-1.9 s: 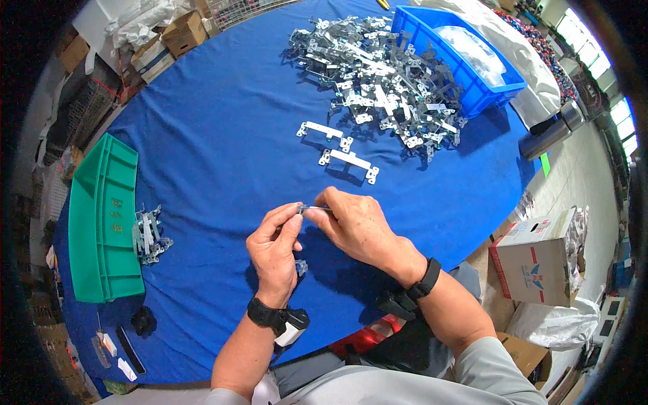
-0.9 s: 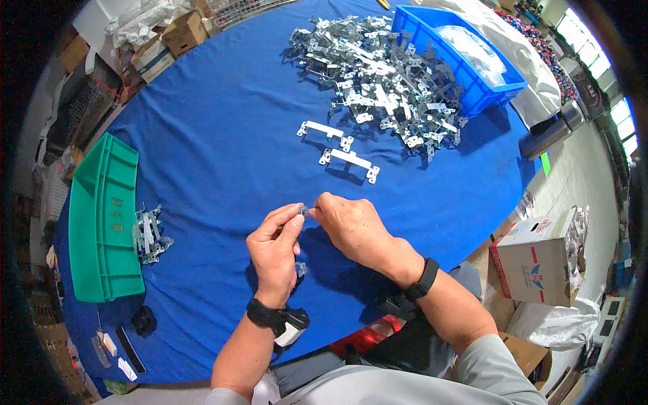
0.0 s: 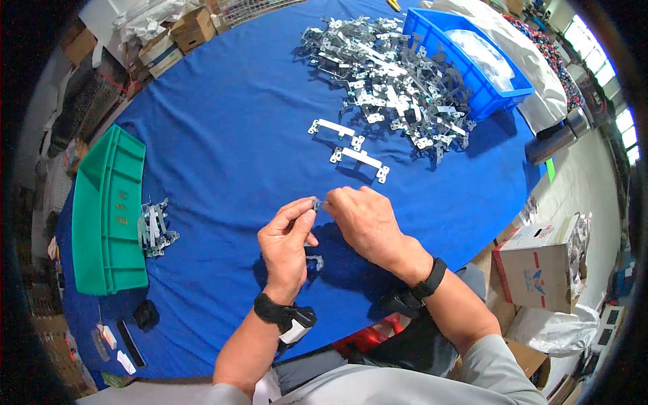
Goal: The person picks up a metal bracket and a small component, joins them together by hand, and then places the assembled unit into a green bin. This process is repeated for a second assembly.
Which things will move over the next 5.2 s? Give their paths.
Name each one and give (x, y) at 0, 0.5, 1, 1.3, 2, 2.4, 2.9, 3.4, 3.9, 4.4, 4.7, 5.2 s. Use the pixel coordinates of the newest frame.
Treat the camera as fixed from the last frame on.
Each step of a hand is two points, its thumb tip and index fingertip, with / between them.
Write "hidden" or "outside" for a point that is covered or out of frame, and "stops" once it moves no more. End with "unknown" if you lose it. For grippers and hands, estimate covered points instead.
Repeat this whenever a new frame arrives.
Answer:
right hand: (331, 215)/(333, 212) (328, 210)/(341, 212) (328, 210)/(339, 208) (329, 209)/(344, 212) (328, 212)/(344, 211) (331, 213)/(337, 214) (328, 214)/(337, 214) (328, 215)/(335, 216) (326, 210)/(340, 212) (327, 209)/(345, 216) (332, 218)/(339, 220) (329, 209)/(350, 218)

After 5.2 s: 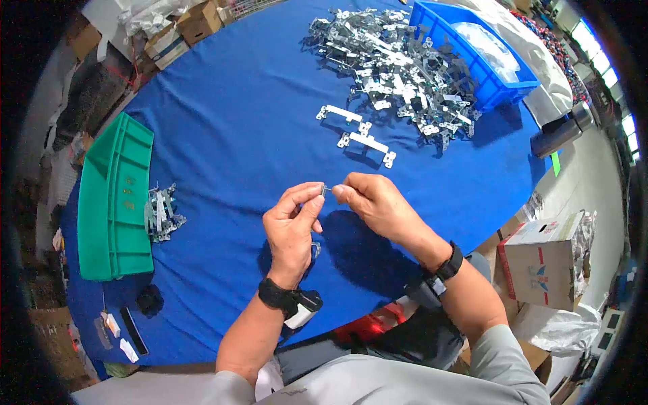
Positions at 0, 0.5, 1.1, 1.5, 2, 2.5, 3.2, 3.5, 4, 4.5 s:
silver metal bracket: (318, 220) (316, 221) (322, 225) (318, 218) (316, 220) (319, 230) (320, 234) (319, 232) (324, 233) (325, 235)
thin metal pin tool: (331, 188) (334, 192) (334, 190) (333, 189) (340, 192) (341, 202) (330, 202) (333, 202) (339, 203) hidden
left hand: (319, 197)/(319, 187) (318, 198)/(319, 189) (324, 204)/(327, 195) (317, 198)/(319, 188) (315, 196)/(315, 185) (316, 207)/(314, 195) (313, 211)/(310, 199) (311, 207)/(307, 195) (320, 211)/(318, 200) (321, 213)/(318, 201)
right hand: (336, 190)/(357, 200) (336, 200)/(350, 204) (339, 205)/(350, 206) (338, 192)/(350, 205) (334, 195)/(351, 199) (338, 206)/(350, 206) (334, 196)/(347, 209) (331, 197)/(341, 203) (343, 203)/(349, 214) (343, 200)/(351, 212)

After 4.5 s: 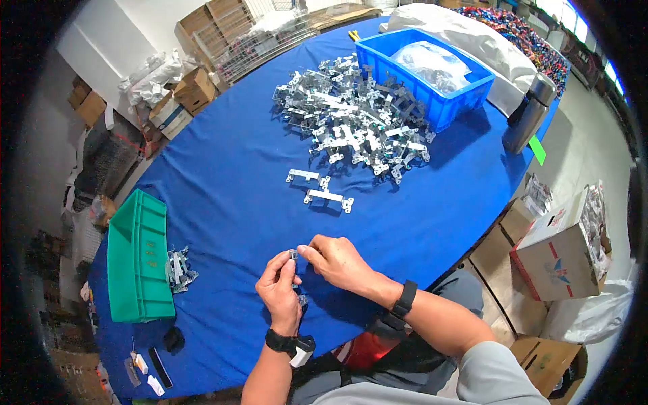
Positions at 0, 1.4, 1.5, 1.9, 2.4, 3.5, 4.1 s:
right hand: (302, 248)/(315, 257) (304, 253)/(311, 248) (303, 253)/(310, 248) (305, 252)/(312, 250) (301, 253)/(305, 248) stops

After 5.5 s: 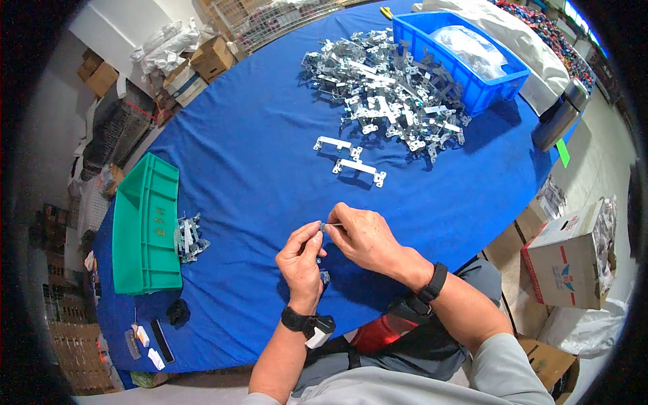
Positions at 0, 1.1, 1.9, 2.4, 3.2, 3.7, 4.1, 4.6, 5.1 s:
silver metal bracket: (322, 252) (197, 230) stops
silver metal bracket: (359, 168) (349, 170) (329, 196) (338, 233) (311, 243) stops
thin metal pin tool: (333, 225) hidden hidden hidden (320, 205) (319, 214) stops
left hand: (317, 234)/(316, 223) (233, 218)/(234, 210) (256, 227)/(251, 205) (342, 246)/(327, 196) (309, 224)/(299, 200) (306, 225)/(302, 208) (301, 223)/(304, 211) (304, 224)/(304, 215) (304, 225)/(304, 217)
right hand: (327, 225)/(339, 224) (360, 188)/(366, 184) (339, 210)/(346, 205) (333, 233)/(331, 228) (327, 204)/(333, 203) (324, 217)/(328, 214) (324, 218)/(328, 215) stops

